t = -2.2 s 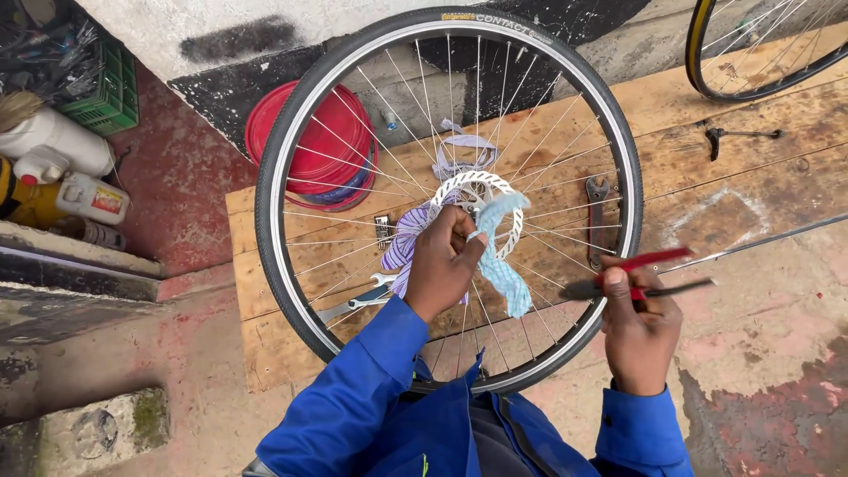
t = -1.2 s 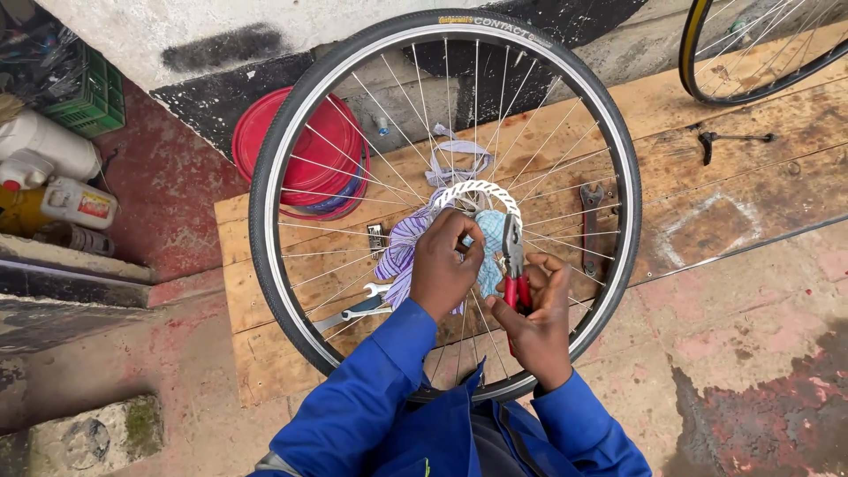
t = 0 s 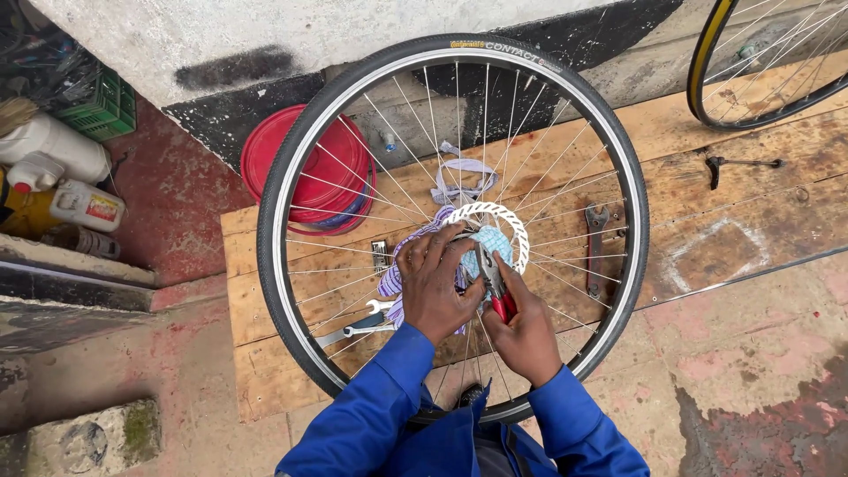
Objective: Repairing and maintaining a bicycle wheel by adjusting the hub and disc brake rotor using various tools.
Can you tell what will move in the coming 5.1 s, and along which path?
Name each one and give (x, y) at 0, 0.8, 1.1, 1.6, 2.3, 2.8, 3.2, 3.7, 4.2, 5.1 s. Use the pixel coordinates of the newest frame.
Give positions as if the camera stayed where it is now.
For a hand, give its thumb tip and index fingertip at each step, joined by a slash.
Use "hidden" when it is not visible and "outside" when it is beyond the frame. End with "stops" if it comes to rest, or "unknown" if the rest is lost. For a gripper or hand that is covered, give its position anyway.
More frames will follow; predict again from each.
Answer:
bicycle wheel with black tire and disc rotor: (453, 229) (453, 236) (450, 238) (450, 235) (454, 241) (456, 243) (459, 237) (466, 256) (454, 236) (469, 232)
red-handled pliers: (494, 282) (515, 289) (492, 282) (497, 282) (499, 280) (497, 290) (732, 402) (690, 314) (600, 260) (578, 309)
light blue checked rag: (489, 250) (486, 257) (489, 254) (492, 256) (492, 262) (494, 260) (494, 256) (499, 268) (493, 251) (511, 280)
left hand: (475, 276)/(472, 248) (485, 271)/(473, 243) (479, 270)/(473, 239) (482, 281)/(476, 233) (487, 286)/(477, 236) (478, 286)/(477, 236) (480, 286)/(476, 235) (482, 286)/(477, 235) (482, 287)/(478, 237) (490, 288)/(501, 285)
right hand: (492, 314)/(492, 261) (515, 318)/(503, 309) (489, 312)/(513, 266) (503, 335)/(527, 269) (493, 321)/(512, 312) (500, 325)/(522, 332) (612, 357)/(653, 364) (599, 314)/(626, 320) (571, 299)/(598, 300) (554, 347)/(570, 345)

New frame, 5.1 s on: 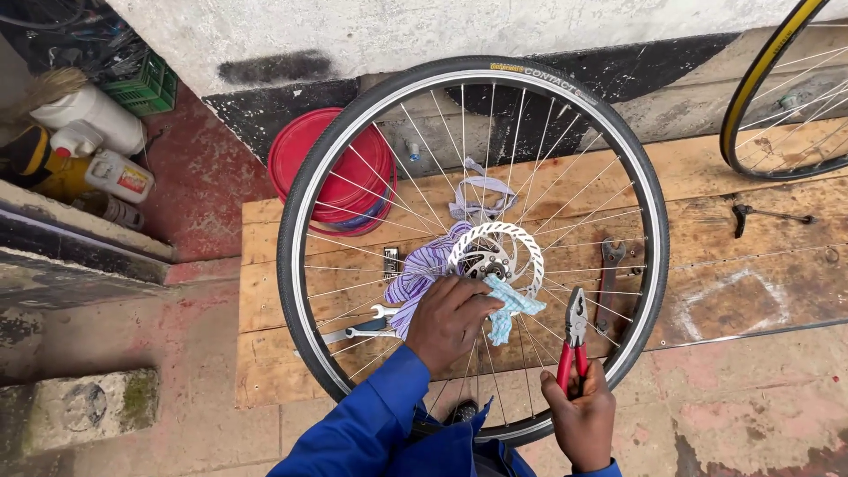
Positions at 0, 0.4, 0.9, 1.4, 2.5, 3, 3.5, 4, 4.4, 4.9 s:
bicycle wheel with black tire and disc rotor: (473, 250) (471, 251) (466, 251) (466, 251) (459, 259) (465, 270) (471, 275) (462, 267) (469, 273) (474, 280)
red-handled pliers: (574, 341) (547, 349) (541, 349) (504, 301) outside (585, 286) (537, 310) (708, 448) (662, 277) (577, 322)
light blue checked rag: (509, 303) (511, 297) (507, 278) (509, 268) (501, 278) (505, 286) (504, 292) (504, 286) (513, 288) (509, 299)
left hand: (487, 308)/(498, 306) (498, 302)/(502, 288) (499, 286)/(493, 264) (481, 298)/(491, 256) (469, 289)/(467, 287) (472, 288)/(468, 288) (470, 284)/(468, 285) (473, 288)/(470, 287) (474, 286)/(471, 286) (469, 281)/(466, 282)
right hand: (545, 375)/(561, 376) (528, 382)/(548, 384) (510, 360)/(535, 370) (489, 346)/(507, 340) (636, 385)/(683, 412) (559, 327)/(582, 330) (518, 342)/(542, 338) (636, 356)/(629, 371) (625, 307)/(661, 312) (558, 339)/(574, 348)

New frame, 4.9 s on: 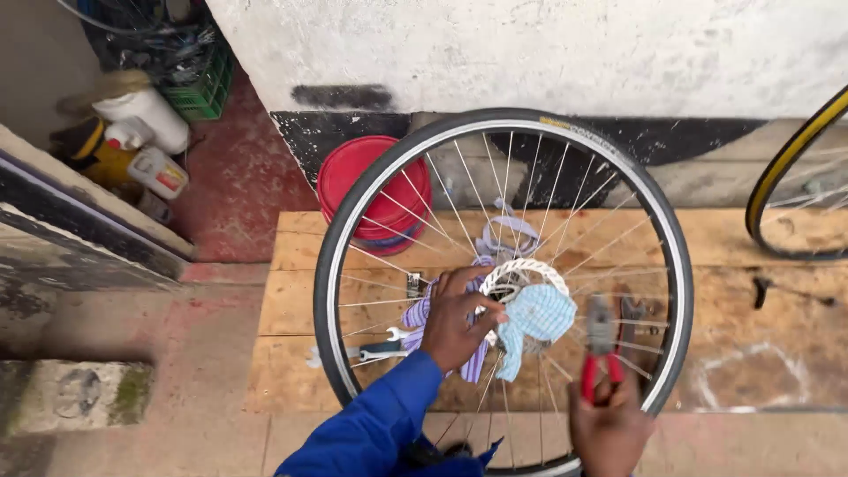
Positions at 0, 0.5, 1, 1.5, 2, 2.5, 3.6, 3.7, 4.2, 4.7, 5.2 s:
bicycle wheel with black tire and disc rotor: (504, 297) (496, 275) (495, 271) (496, 273) (498, 274) (496, 274) (764, 262) (751, 270) (725, 261) (546, 191) (544, 181)
red-handled pliers: (600, 348) (619, 340) (580, 333) (556, 333) (572, 335) (783, 399) outside outside outside (660, 314) (558, 289)
light blue checked rag: (537, 318) (541, 366) (510, 354) (504, 356) (515, 357) (694, 365) outside outside (704, 397) (570, 325) (549, 293)
left hand: (500, 297)/(495, 298) (528, 373)/(531, 373) (520, 296)/(523, 287) (531, 292)/(520, 288) (531, 294)/(522, 287) (512, 343)/(487, 275) (686, 315)/(599, 200) (684, 325)/(599, 209) (618, 276)/(598, 235) (539, 234)/(541, 233) (535, 243)/(536, 216)
right hand: (579, 364)/(595, 374) (571, 370)/(584, 383) (539, 362)/(546, 364) (520, 364)/(530, 362) (534, 371)/(564, 348) (701, 398)/(722, 402) outside outside (731, 412)/(747, 412) (592, 337)/(611, 340) (540, 310)/(556, 323)

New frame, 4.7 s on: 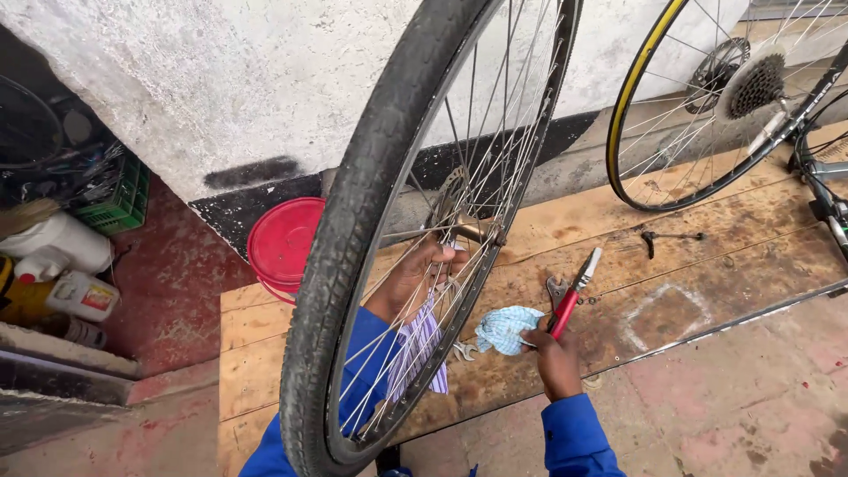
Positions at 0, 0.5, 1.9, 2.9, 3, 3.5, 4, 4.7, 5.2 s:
bicycle wheel with black tire and disc rotor: (444, 219) (443, 211) (503, 219) (453, 208) (453, 208) (429, 212) (439, 222) (414, 216) (410, 210)
red-handled pliers: (572, 297) (499, 304) hidden (483, 296) (483, 296) (483, 296) (493, 300) (508, 302) (534, 260)
light blue checked rag: (509, 329) (493, 309) hidden (474, 299) stops
left hand: (447, 253)/(450, 253) (447, 262)/(448, 242) (451, 250)/(438, 210) (440, 251)/(437, 218) (444, 255)/(442, 225) (437, 244)/(421, 199) (448, 262)/(453, 253) (437, 241)/(426, 200) (431, 236)/(422, 207)
right hand: (527, 333)/(543, 331) (487, 326)/(506, 334) (508, 249)/(497, 239) (511, 225)/(492, 261) (514, 224)/(493, 266) (506, 251)/(489, 279) (481, 327)/(507, 317) (502, 320)/(520, 320) (519, 290)/(523, 282)

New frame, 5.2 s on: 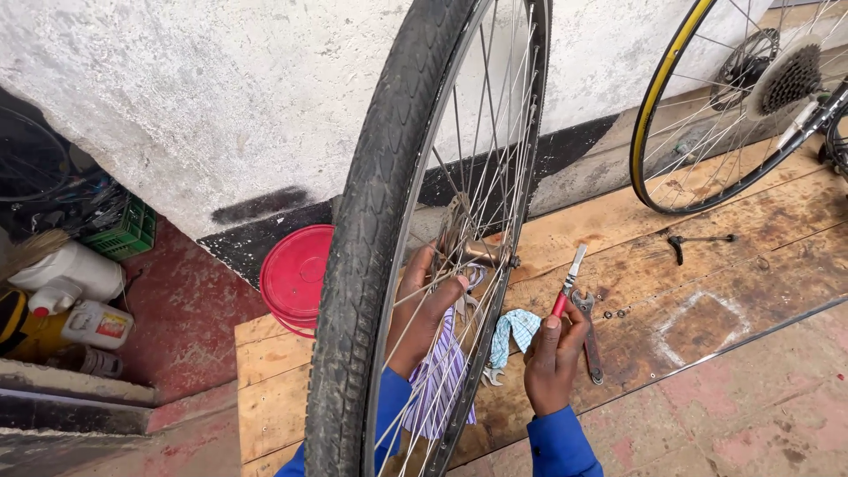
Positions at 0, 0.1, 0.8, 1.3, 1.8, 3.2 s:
bicycle wheel with black tire and disc rotor: (435, 245) (439, 243) (459, 246) (475, 244) (443, 243) (467, 241)
red-handled pliers: (567, 285) (566, 278) (617, 289) (552, 271) (526, 258) (542, 332)
left hand: (460, 276)/(446, 239) (464, 276)/(441, 240) (469, 318)/(471, 271) (480, 271)/(451, 235) (470, 266)/(468, 244) (449, 263)/(433, 230)
right hand: (554, 320)/(555, 307) (552, 318)/(564, 291) (567, 317)/(589, 283) (559, 320)/(593, 285) (530, 306)/(546, 263) (539, 246)/(519, 287)

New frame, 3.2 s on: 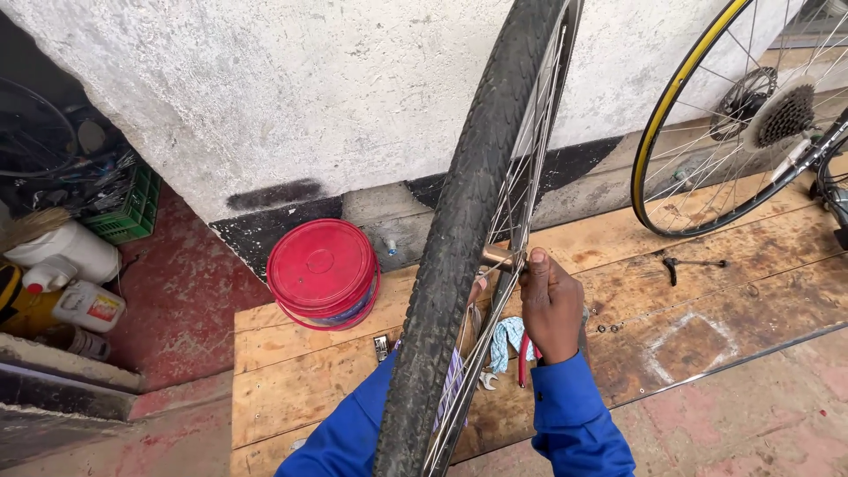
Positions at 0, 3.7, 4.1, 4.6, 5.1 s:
bicycle wheel with black tire and disc rotor: (477, 245) (546, 120) (534, 121) (529, 140) (529, 140)
left hand: (459, 265)/(444, 233) (481, 189)/(486, 187) (483, 174)/(483, 170) (464, 287)/(463, 284) (492, 354)/(478, 336)
right hand: (547, 255)/(524, 294) outside/(757, 1) (712, 15)/outside (682, 187)/(686, 203) (532, 356)/(542, 368)

